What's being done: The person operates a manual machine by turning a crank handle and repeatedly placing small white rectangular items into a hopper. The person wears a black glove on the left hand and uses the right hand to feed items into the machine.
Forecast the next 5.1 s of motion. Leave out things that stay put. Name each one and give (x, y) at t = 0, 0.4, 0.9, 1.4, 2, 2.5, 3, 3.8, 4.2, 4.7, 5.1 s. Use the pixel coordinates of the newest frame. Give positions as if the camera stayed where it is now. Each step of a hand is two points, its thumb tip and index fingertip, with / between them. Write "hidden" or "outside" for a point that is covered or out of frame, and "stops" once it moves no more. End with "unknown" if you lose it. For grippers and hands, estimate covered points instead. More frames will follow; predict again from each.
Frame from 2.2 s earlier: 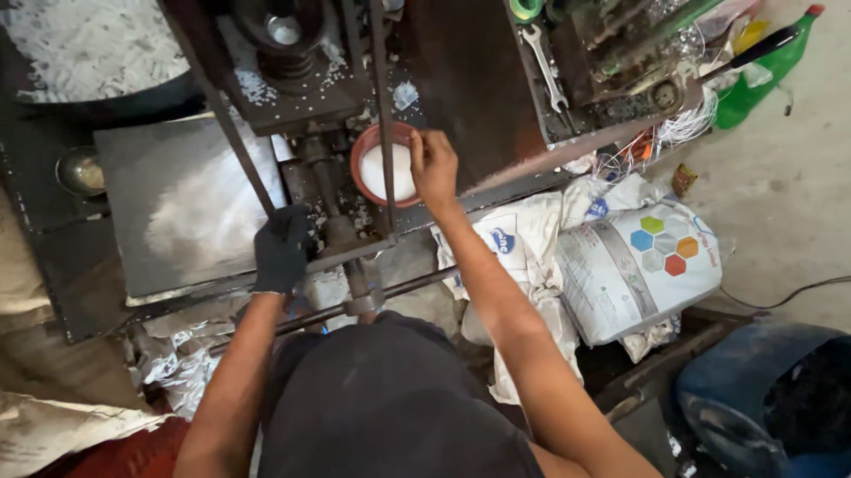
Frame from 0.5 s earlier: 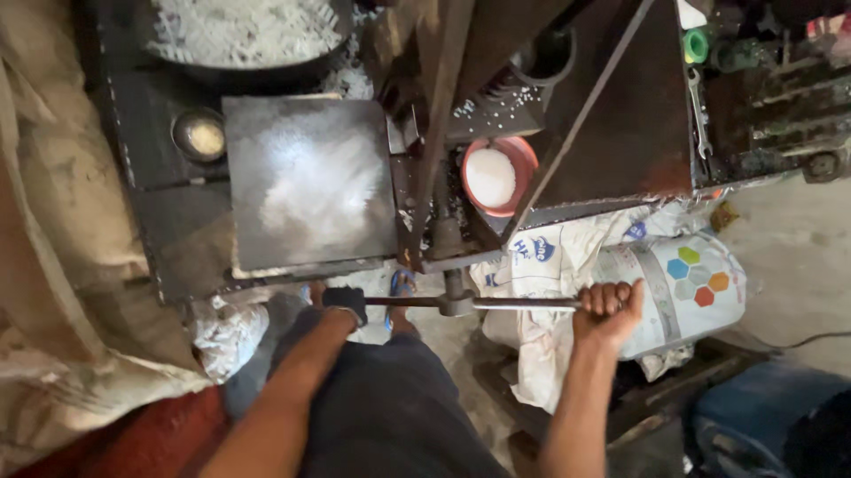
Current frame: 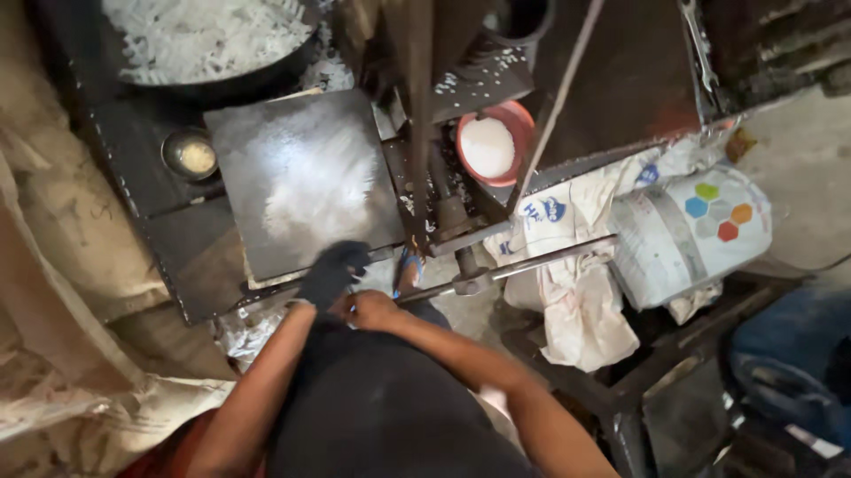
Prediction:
steel mold block with pins: (386, 122) (386, 122) hidden hidden (297, 197) (295, 189) (301, 195) (301, 195) (298, 210) (317, 208) (335, 203)
flat steel mold plate: hidden hidden hidden hidden hidden (309, 206) (344, 207) (354, 131) (373, 120) hidden hidden
left hand: (355, 260)/(363, 251) (309, 237)/(320, 240) (379, 137)/(364, 121) (356, 131)/(341, 118) (284, 224)/(257, 212) (275, 275)/(273, 265) (350, 216)/(333, 201) (346, 134)/(337, 133) (316, 237)/(277, 180) (301, 178)/(317, 170) (358, 233)/(339, 156)
right hand: (341, 314)/(345, 308) (369, 256)/(378, 264) (440, 111)/(434, 112) (430, 122)/(427, 116) (354, 249)/(352, 231) (296, 231)/(326, 172) (390, 241)/(389, 231) (441, 192)/(443, 188) (446, 195)/(448, 190) stops

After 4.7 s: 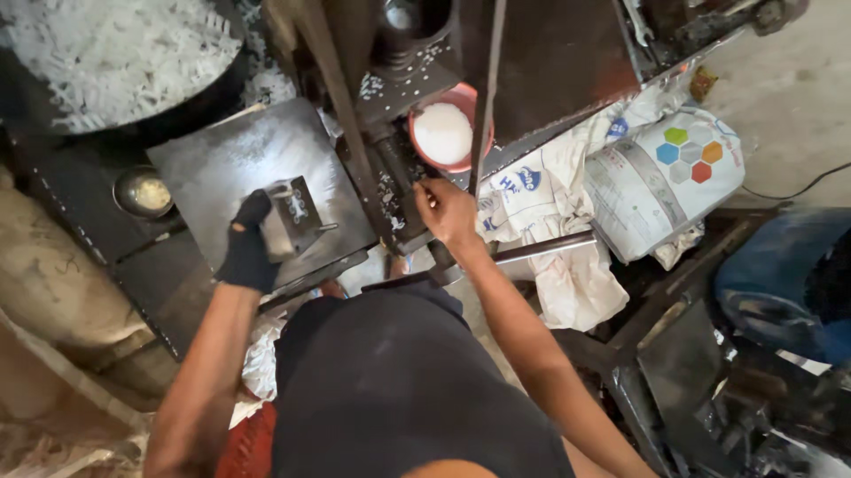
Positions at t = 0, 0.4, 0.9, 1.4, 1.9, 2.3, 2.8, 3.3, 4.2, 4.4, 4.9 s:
steel mold block with pins: (290, 219) (306, 212) (314, 208) (324, 208) (268, 220) (266, 225) (262, 221) (261, 220) (253, 226) (252, 231) (264, 222)
white molded plastic piece: (298, 206) hidden hidden hidden hidden (281, 225) (294, 230) (258, 148) hidden hidden hidden
left hand: (265, 193)/(281, 182) (333, 241)/(299, 166) (331, 231)/(309, 184) (339, 224)/(322, 176) (263, 222)/(236, 184) (241, 204)/(228, 195) (235, 202)/(232, 198) (260, 268)/(223, 244) (258, 242)/(227, 235) (267, 253)/(239, 253) (363, 143)/(341, 120)
right hand: (418, 187)/(421, 183) (417, 190)/(421, 187) (417, 188)/(421, 186) (419, 189)/(423, 184) (348, 252)/(348, 246) (281, 229)/(285, 237) (313, 236)/(309, 242) (280, 163)/(279, 170) (239, 217)/(231, 211) (277, 249)/(260, 235) (426, 194)/(429, 191)

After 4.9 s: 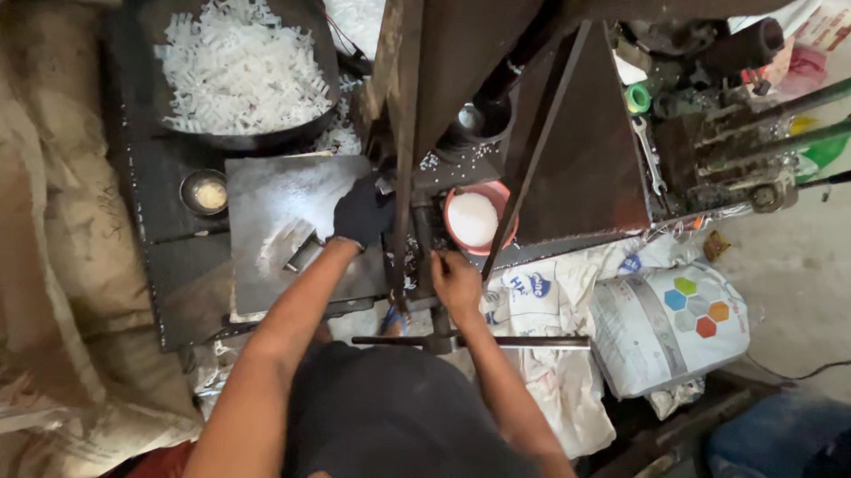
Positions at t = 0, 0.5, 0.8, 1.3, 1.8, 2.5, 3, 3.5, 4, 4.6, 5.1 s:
metal T-bar crank handle: (441, 343) (441, 343) (441, 343) (441, 343) (441, 343) (441, 343) (441, 343) (431, 330) (410, 342) (417, 338) (425, 335)
steel mold block with pins: (295, 248) (295, 248) (295, 248) (277, 241) (307, 216) (370, 163) (378, 174) (386, 186) stops
flat steel mold plate: (386, 190) (351, 233) (318, 255) (303, 251) hidden hidden hidden hidden hidden hidden hidden
left hand: (392, 201)/(379, 179) (354, 238)/(343, 225) (304, 290)/(291, 275) (273, 255)/(254, 233) (312, 245)/(292, 211) (368, 184)/(352, 165) (396, 177)/(390, 159) (319, 241)/(326, 240) (324, 301)/(332, 296) (314, 374)/(298, 371) (343, 357)/(346, 341)
right hand: (435, 254)/(438, 253) (411, 268)/(414, 263) (325, 275)/(340, 238) (286, 257)/(305, 232) (421, 257)/(422, 252) (430, 241)/(434, 238) (432, 237)/(436, 235) (456, 319)/(461, 312) (435, 305)/(416, 314) (560, 286)/(530, 285) (560, 272)/(530, 286)

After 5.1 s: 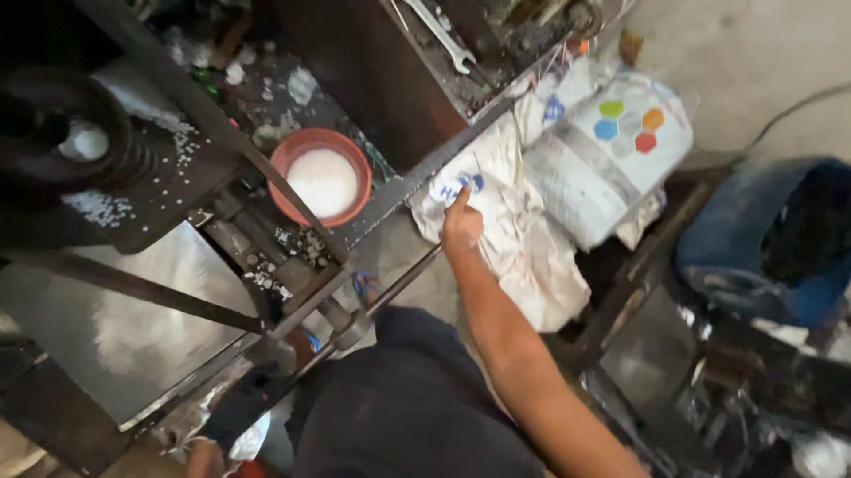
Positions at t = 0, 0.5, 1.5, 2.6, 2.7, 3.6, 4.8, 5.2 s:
metal T-bar crank handle: (351, 329) (359, 333) (359, 333) (359, 333) (359, 333) (359, 333) (358, 321) (359, 312)
left hand: (285, 387)/(286, 366) (244, 270)/(250, 266) (250, 280)/(266, 276) (253, 279)/(266, 275) (253, 279)/(266, 275) (249, 280)/(261, 276) (286, 401)/(261, 389) (285, 380)/(276, 380)
right hand: (466, 189)/(445, 216) (548, 94)/(564, 73) outside outside outside outside (477, 196)/(464, 211) (488, 193)/(475, 214)

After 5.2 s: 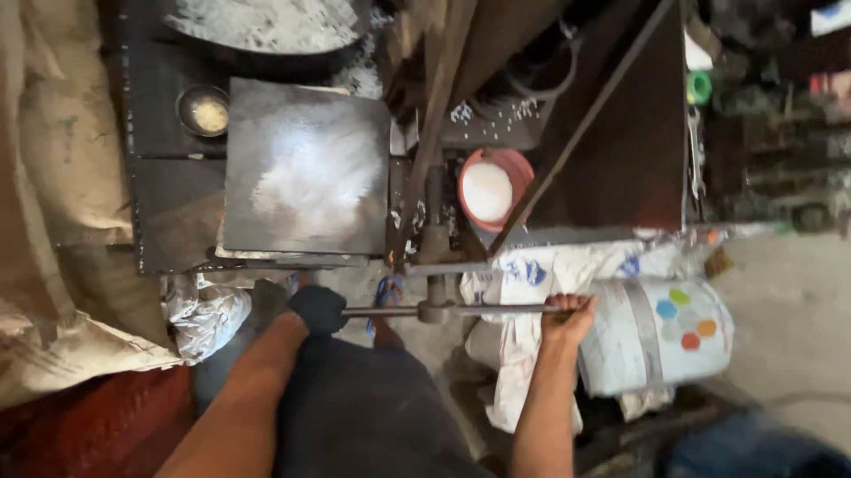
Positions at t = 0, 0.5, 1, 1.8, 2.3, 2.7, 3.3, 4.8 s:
steel mold block with pins: (402, 138) (402, 138) (402, 138) (360, 157) (331, 170) (316, 182) (317, 185) (310, 191)
left hand: (344, 320)/(333, 315) (359, 298)/(368, 296) (304, 225)/(312, 228) (392, 158)/(381, 133) (332, 194)/(305, 157) (320, 206)/(289, 171) (324, 204)/(295, 172) (368, 200)/(361, 182)
right hand: (599, 295)/(583, 303) (343, 349)/(334, 341) (325, 280)/(328, 295) (446, 159)/(439, 162) (437, 157)/(439, 155) (442, 153)/(446, 148) (500, 170)/(491, 179) (418, 238)/(421, 232)

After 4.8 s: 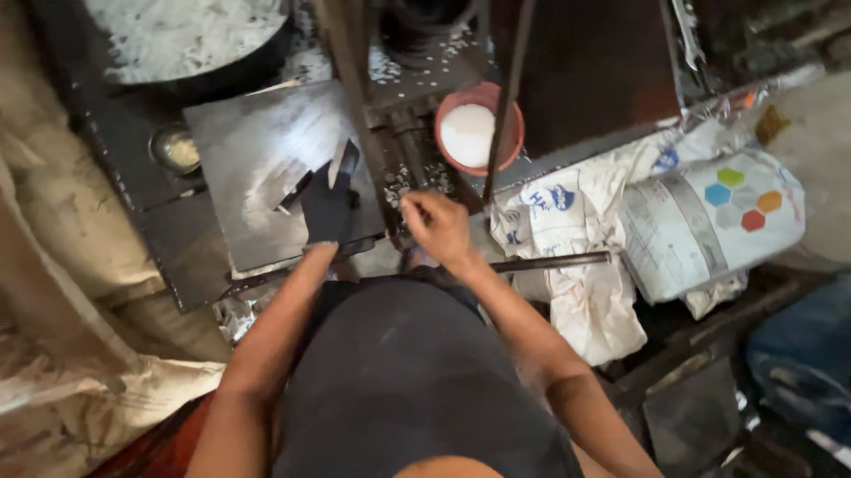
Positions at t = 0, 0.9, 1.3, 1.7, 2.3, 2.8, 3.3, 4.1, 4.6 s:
steel mold block with pins: (289, 187) (282, 181) (283, 191) (280, 185) (331, 190) (334, 185) (325, 191) (280, 190) (282, 184)
flat steel mold plate: (340, 162) (351, 101) hidden hidden hidden hidden hidden hidden hidden
white molded plastic piece: hidden hidden hidden (302, 162) hidden hidden hidden hidden (310, 198)
left hand: (348, 178)/(336, 161) (300, 212)/(269, 154) (295, 202)/(277, 168) (279, 179)/(290, 147) (342, 212)/(331, 162) (336, 207)/(334, 158) (331, 215)/(332, 161) (259, 160)/(262, 158) (253, 162)/(259, 168)
right hand: (404, 205)/(406, 198) (440, 176)/(441, 161) (438, 171)/(444, 168) (437, 172)/(443, 171) (438, 176)/(443, 176) (438, 179)/(443, 180) (438, 178)/(444, 178) (319, 206)/(321, 211) (321, 203)/(320, 207)

